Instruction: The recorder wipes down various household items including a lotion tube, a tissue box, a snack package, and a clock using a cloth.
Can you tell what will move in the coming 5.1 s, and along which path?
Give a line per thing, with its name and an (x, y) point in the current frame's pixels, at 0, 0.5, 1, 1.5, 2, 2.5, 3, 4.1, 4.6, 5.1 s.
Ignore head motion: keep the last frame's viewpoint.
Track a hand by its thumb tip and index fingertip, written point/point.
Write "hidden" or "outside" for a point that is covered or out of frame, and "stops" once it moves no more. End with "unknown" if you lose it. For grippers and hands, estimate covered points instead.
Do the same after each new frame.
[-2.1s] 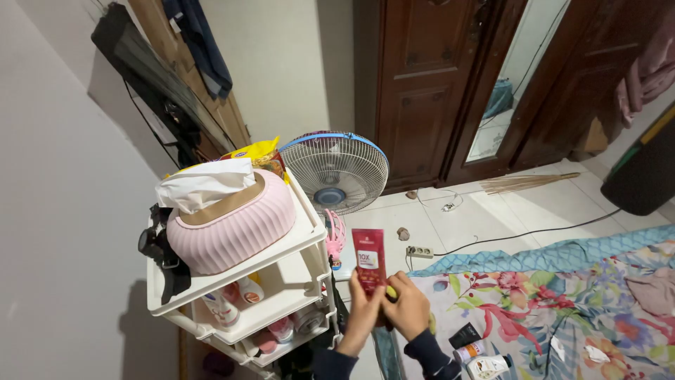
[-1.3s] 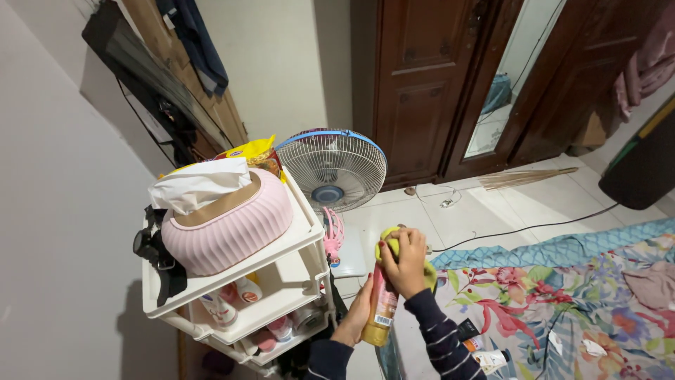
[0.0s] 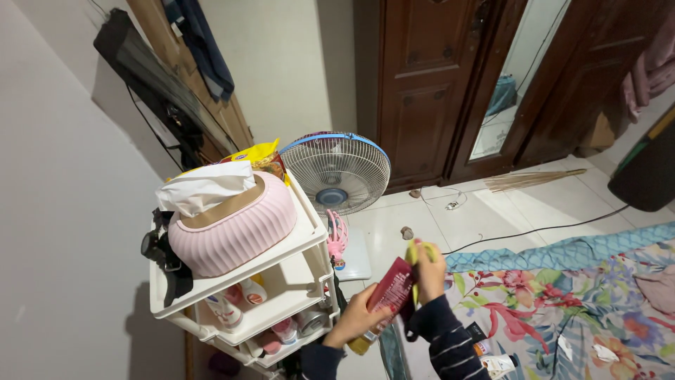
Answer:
red lotion tube with gold cap: (384, 302) (367, 272) (371, 259) (374, 251) (372, 259) (360, 259) (358, 256) (365, 272) (361, 265) (356, 259)
yellow-green and black cloth: (421, 264) (417, 288) (410, 302) (402, 330) (404, 303) (407, 309) (410, 311) (448, 302) stops
left hand: (391, 311)/(391, 290) (373, 269)/(376, 261) (374, 265)/(373, 249) (396, 309)/(369, 249) (380, 278)/(370, 253) (364, 277)/(382, 262) (361, 280)/(377, 248) (369, 270)/(373, 270) (374, 272)/(367, 269) (379, 272)/(359, 269)
right hand: (414, 244)/(412, 246) (411, 282)/(404, 280) (392, 303)/(397, 291) (415, 283)/(392, 288) (384, 302)/(386, 293) (391, 306)/(395, 290) (393, 307)/(396, 295) (395, 295)/(398, 286) (399, 297)/(403, 292) (392, 306)/(393, 298)

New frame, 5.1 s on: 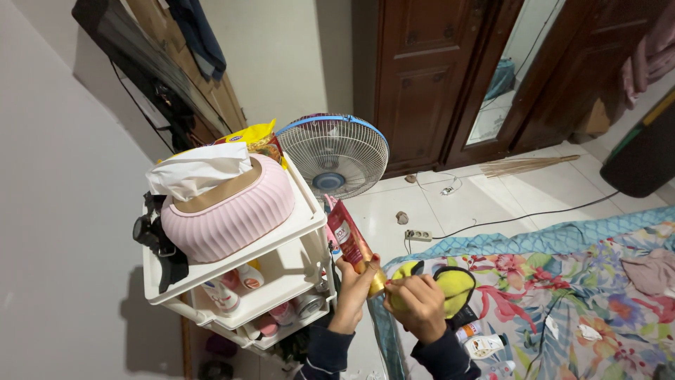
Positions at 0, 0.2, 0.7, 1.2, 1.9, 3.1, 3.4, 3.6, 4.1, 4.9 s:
red lotion tube with gold cap: (352, 245) (352, 245) (350, 242) (355, 243) (357, 248) (384, 247) (387, 248) (383, 249) (376, 251) (377, 263)
yellow-green and black cloth: (442, 289) (442, 290) (433, 301) (423, 301) (404, 302) (400, 313) (412, 304) (421, 296) (409, 305) (411, 320)
left hand: (375, 258)/(355, 255) (375, 258)/(353, 252) (379, 257)/(352, 251) (377, 257)/(355, 253) (379, 254)/(362, 254) (382, 254)/(393, 261) (383, 257)/(398, 263) (378, 256)/(400, 273) (362, 251)/(371, 247) (374, 263)/(395, 256)
right hand: (389, 291)/(390, 284) (387, 293)/(389, 285) (386, 296)/(388, 281) (392, 291)/(393, 282) (398, 288)/(402, 285) (410, 285)/(412, 288) (423, 273)/(425, 275) (432, 263)/(431, 266) (404, 282)/(410, 251) (405, 282)/(410, 291)

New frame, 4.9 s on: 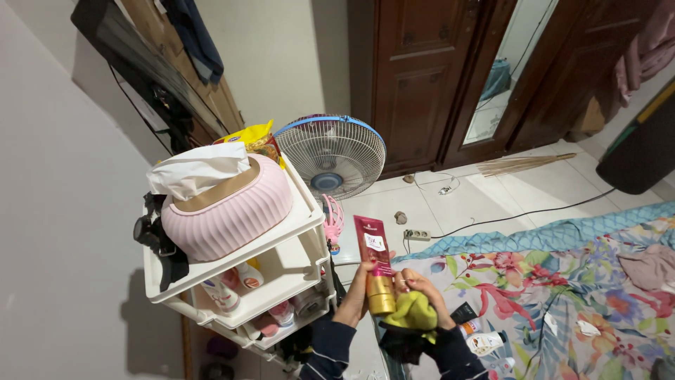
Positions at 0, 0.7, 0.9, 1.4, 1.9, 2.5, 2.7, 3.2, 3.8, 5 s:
red lotion tube with gold cap: (377, 263) (376, 265) (374, 269) (366, 275) (367, 274) (371, 271) (371, 270) (369, 282) (369, 289) (375, 286)
yellow-green and black cloth: (411, 319) (407, 316) (423, 300) (427, 305) (405, 330) (424, 315) (425, 317) (443, 304) (406, 319) (415, 322)
left hand: (374, 263)/(394, 256) (387, 269)/(385, 265) (379, 271)/(384, 266) (362, 264)/(387, 260) (358, 253)/(373, 261) (382, 268)/(384, 264) (371, 259)/(386, 261) (365, 262)/(377, 270) (368, 267)/(382, 268) (371, 263)/(393, 270)
right hand: (405, 281)/(410, 290) (410, 273)/(410, 285) (430, 261)/(427, 269) (449, 267)/(446, 268) (384, 304)/(395, 306) (425, 266)/(421, 275) (424, 269)/(416, 273) (461, 253)/(444, 257) (402, 278)/(399, 255) (413, 296)/(408, 291)

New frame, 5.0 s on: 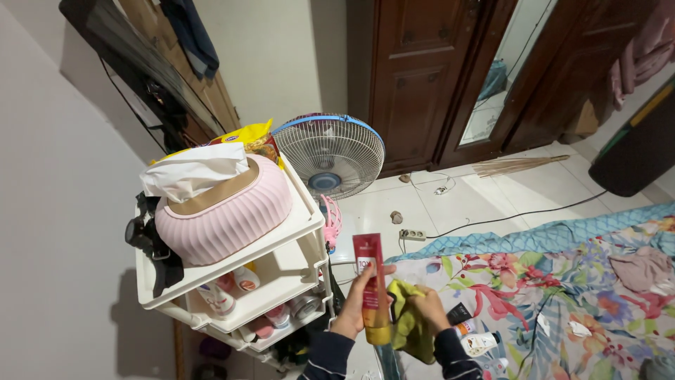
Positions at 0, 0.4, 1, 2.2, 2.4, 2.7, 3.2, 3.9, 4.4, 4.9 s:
red lotion tube with gold cap: (372, 287) (370, 276) (365, 291) (350, 298) (344, 301) (352, 313) (353, 310) (355, 313) (358, 312) (361, 308)
yellow-green and black cloth: (411, 322) (407, 339) (397, 325) (400, 319) (404, 322) (392, 331) (389, 332) (389, 332) (390, 336) (403, 300)
left hand: (369, 264)/(391, 271) (373, 258)/(387, 257) (367, 270)/(381, 271) (350, 278)/(365, 283) (344, 281)/(360, 284) (355, 292)/(367, 301) (354, 292)/(369, 299) (357, 294)/(367, 308) (360, 293)/(370, 305) (344, 287)/(361, 288)
right hand: (409, 296)/(405, 291) (412, 311)/(419, 297) (383, 293)/(381, 290) (379, 291)/(382, 289) (388, 294)/(389, 292) (383, 295)/(379, 288) (377, 308)/(377, 303) (381, 307)/(380, 300) (383, 306)/(379, 292) (427, 277)/(425, 277)

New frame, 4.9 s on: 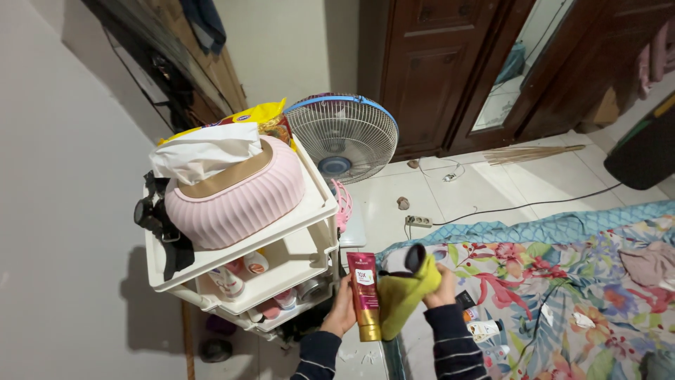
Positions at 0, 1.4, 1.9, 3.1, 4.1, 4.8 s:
red lotion tube with gold cap: (366, 294) (464, 345) (504, 360) (497, 351) stops
yellow-green and black cloth: (407, 288) (461, 353) outside (395, 321) (241, 261) (270, 268)
small white bottle with orange label: (254, 264) (254, 264) (254, 264) (254, 264) (254, 264) (198, 282)
left hand: (349, 273)/(365, 274) (440, 332)/(444, 340) (465, 374)/(467, 366) (394, 297)/(398, 294) (251, 274)/(265, 270) (268, 280)/(249, 265)
right hand: (433, 266)/(431, 266) (466, 335)/(463, 329) outside/(507, 373) (394, 328)/(397, 285) (233, 272)/(233, 254) (255, 265)/(251, 250)

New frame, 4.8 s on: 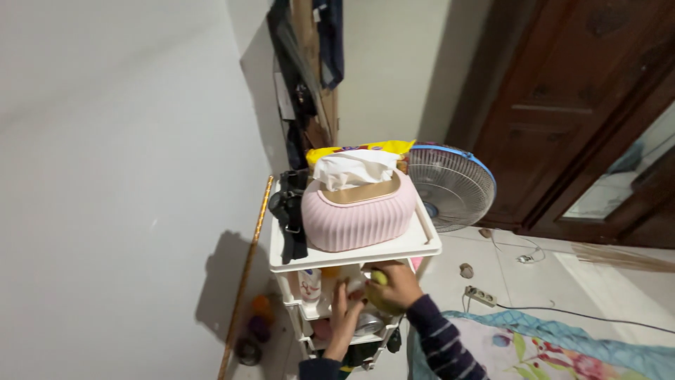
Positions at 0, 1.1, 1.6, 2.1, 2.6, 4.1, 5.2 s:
yellow-green and black cloth: (381, 291) (494, 325) (555, 331) (533, 328) (503, 356) (517, 373) (337, 268)
small white bottle with orange label: (355, 284) (473, 302) (516, 335) (515, 354) (502, 334) hidden hidden
left hand: (361, 300)/(345, 280) (458, 315)/(469, 311) (490, 323)/(517, 341) (506, 339)/(512, 342) (482, 331)/(488, 329) (488, 363)/(485, 338) (342, 296)/(328, 278)
right hand: (368, 283)/(366, 268) (484, 328)/(501, 317) (574, 316)/(565, 307) (522, 327)/(534, 325) (497, 360)/(503, 342) (511, 360)/(511, 355) (319, 252)/(323, 249)

